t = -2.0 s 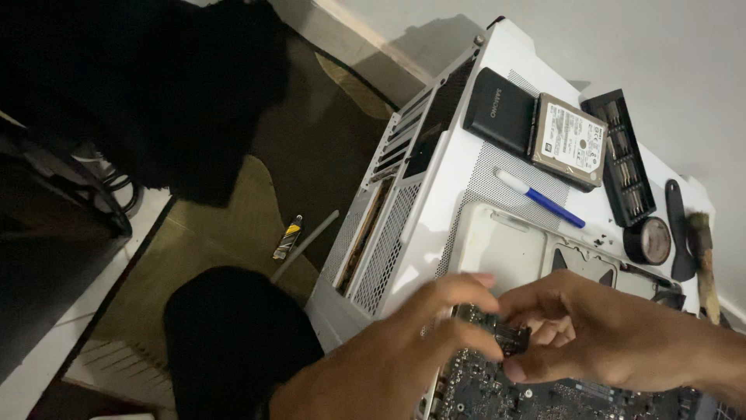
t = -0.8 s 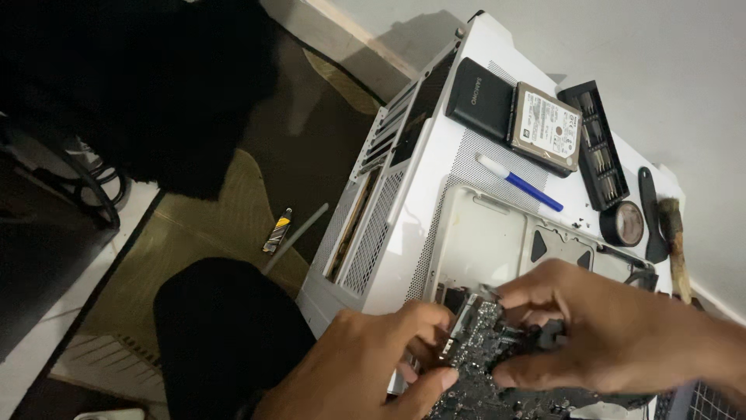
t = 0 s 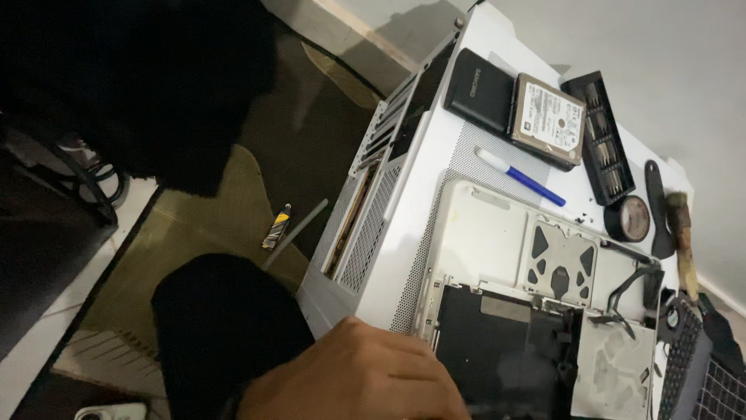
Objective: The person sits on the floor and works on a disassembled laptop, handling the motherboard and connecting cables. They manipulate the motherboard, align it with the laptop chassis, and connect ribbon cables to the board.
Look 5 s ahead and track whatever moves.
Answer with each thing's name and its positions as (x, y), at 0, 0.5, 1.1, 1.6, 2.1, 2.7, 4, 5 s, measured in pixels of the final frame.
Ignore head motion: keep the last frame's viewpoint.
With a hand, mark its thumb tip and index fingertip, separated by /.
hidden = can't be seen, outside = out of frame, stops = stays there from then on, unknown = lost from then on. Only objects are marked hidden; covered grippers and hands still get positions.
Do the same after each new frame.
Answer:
left hand: outside outside outside/(471, 405) outside/(455, 346) (435, 386)/(442, 316) (436, 343)/(432, 324) (437, 354)/(428, 314) (455, 346)/(433, 327)

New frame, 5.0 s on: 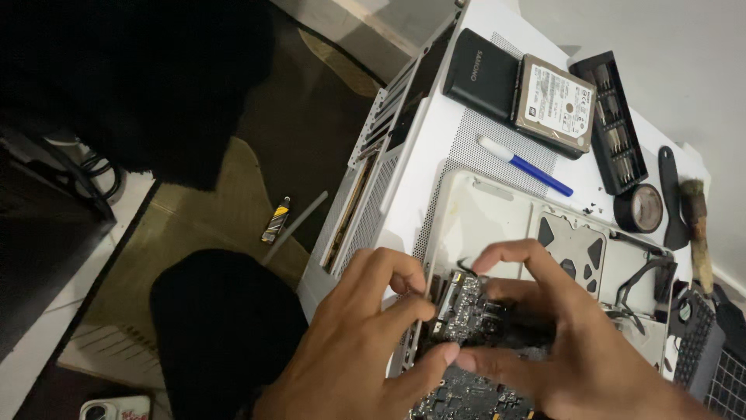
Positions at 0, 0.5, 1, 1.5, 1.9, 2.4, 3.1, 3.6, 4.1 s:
black laptop motherboard: (490, 385) (490, 384) (491, 385) (501, 370) (506, 365) (501, 365) (477, 374) (464, 378) (466, 369)
left hand: (452, 350)/(431, 328) (457, 351)/(433, 337) (458, 347)/(437, 330) (455, 335)/(434, 285) (441, 304)/(446, 265) (426, 292)/(446, 265) (435, 317)/(451, 277) (428, 319)/(447, 305) (421, 316)/(437, 313)
right hand: (459, 362)/(474, 277) (483, 385)/(435, 276) (470, 384)/(431, 291) (466, 337)/(460, 290) (463, 329)/(458, 273) (453, 326)/(467, 266) (447, 327)/(470, 307) (453, 347)/(460, 295) outside/(466, 329)

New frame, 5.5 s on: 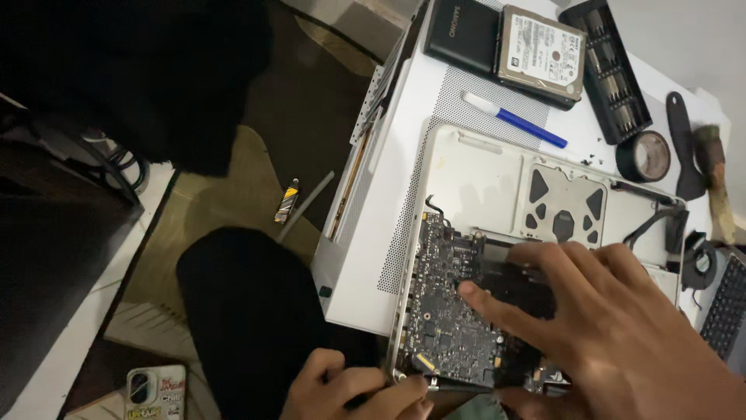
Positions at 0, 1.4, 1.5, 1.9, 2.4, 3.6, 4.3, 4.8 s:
black laptop motherboard: (472, 317) (484, 334) (482, 332) (478, 344) (533, 350) (541, 352) stops
left hand: (424, 389)/(426, 378) outside/(514, 417) outside/(527, 326) outside/(524, 296) (484, 419)/(531, 300) (484, 419)/(532, 315) (487, 419)/(530, 332) outside/(527, 332)
right hand: (497, 400)/(465, 288) (499, 397)/(478, 304) (501, 398)/(472, 300) (494, 389)/(480, 303) outside (430, 410)/outside (431, 407)/(427, 410) (477, 389)/(472, 401)

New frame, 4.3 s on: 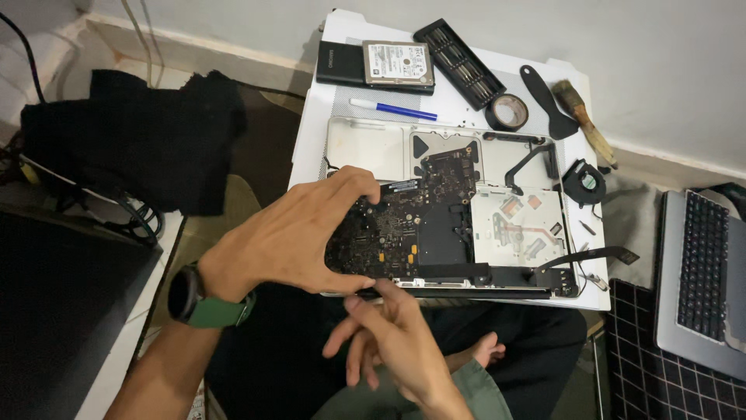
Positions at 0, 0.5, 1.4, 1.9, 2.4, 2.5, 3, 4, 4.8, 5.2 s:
black laptop motherboard: (394, 222) (394, 221) (394, 222) (394, 224) (388, 226) (382, 225) (366, 220) (345, 213) (353, 213) (377, 211)
left hand: (370, 279)/(375, 208) (371, 282)/(374, 208) (372, 283)/(370, 216) (371, 286)/(369, 214) (370, 286)/(367, 211) (368, 285)/(369, 209) (356, 278)/(356, 202) (335, 287)/(329, 195) (351, 286)/(349, 199) (374, 282)/(360, 220)
right hand: (345, 294)/(350, 305) (390, 288)/(391, 300) (415, 200)/(394, 167) (406, 264)/(398, 263) (372, 272)/(376, 278) (369, 275)/(362, 272) (352, 299)/(347, 251) (352, 289)/(377, 208) (386, 232)/(371, 230) (381, 240)/(370, 228)

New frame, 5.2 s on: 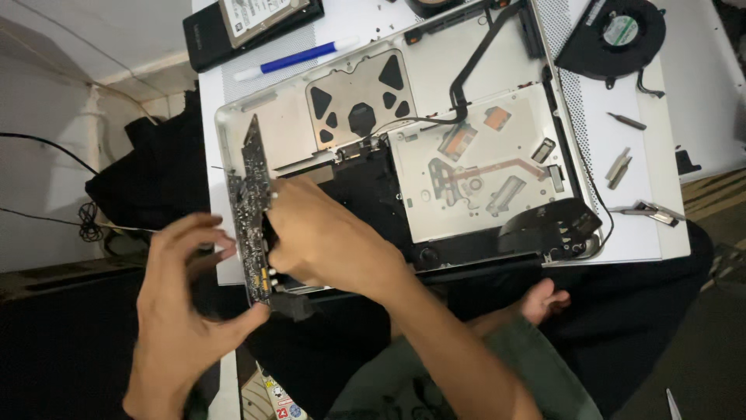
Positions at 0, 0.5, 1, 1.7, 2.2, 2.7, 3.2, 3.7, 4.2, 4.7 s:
black laptop motherboard: (253, 216) (257, 213) (282, 222) (307, 218) (311, 213) (320, 209) (328, 209) (335, 200) (336, 202) (329, 215)
left hand: (269, 299)/(223, 238) (261, 275)/(242, 254) (260, 263)/(248, 262) (279, 297)/(239, 265) (251, 312)/(230, 304) (267, 314)/(255, 314) (266, 313)/(260, 312) (274, 308)/(263, 310) (265, 313)/(256, 311) (248, 317)/(244, 315)
right hand: (274, 245)/(255, 236) (276, 238)/(261, 233) (315, 217)/(314, 188) (300, 247)/(343, 116) (294, 252)/(319, 112) (293, 242)/(324, 111) (303, 257)/(334, 111) (318, 247)/(337, 96) (331, 264)/(341, 127) (348, 284)/(261, 215)

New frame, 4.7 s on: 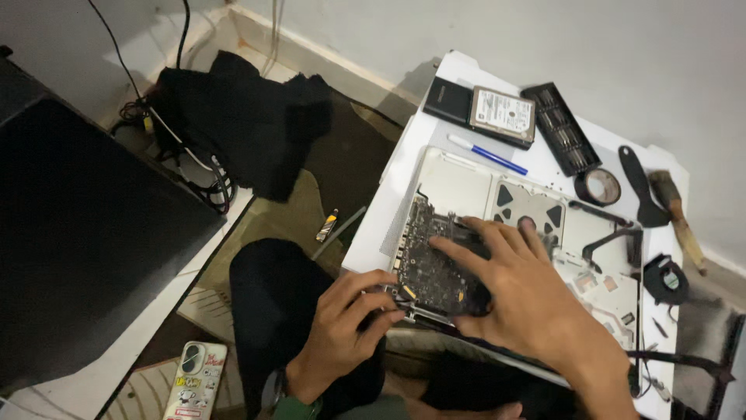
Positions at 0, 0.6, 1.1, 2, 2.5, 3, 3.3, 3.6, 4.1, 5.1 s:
black laptop motherboard: (452, 266) (455, 266) (454, 265) (470, 280) stops
bent black ribbon cable: (598, 243) (598, 243) (598, 243) (598, 243) (617, 237) (612, 234) (625, 226) (598, 243) stops
left hand: (400, 310)/(394, 306) (405, 313)/(395, 306) (401, 311)/(396, 305) (401, 323)/(402, 303) (514, 317)/(518, 249) (512, 279)/(520, 250) (520, 288)/(516, 255) (503, 290)/(515, 254) (461, 335)/(488, 265) (397, 325)/(401, 318)
right hand: (458, 328)/(437, 239) (442, 327)/(433, 243) (430, 313)/(434, 241) (458, 365)/(457, 325) (569, 276)/(559, 257) (589, 264)/(579, 237) (562, 262)/(562, 214) (566, 311)/(553, 290) (515, 347)/(500, 326) (428, 366)/(432, 366)

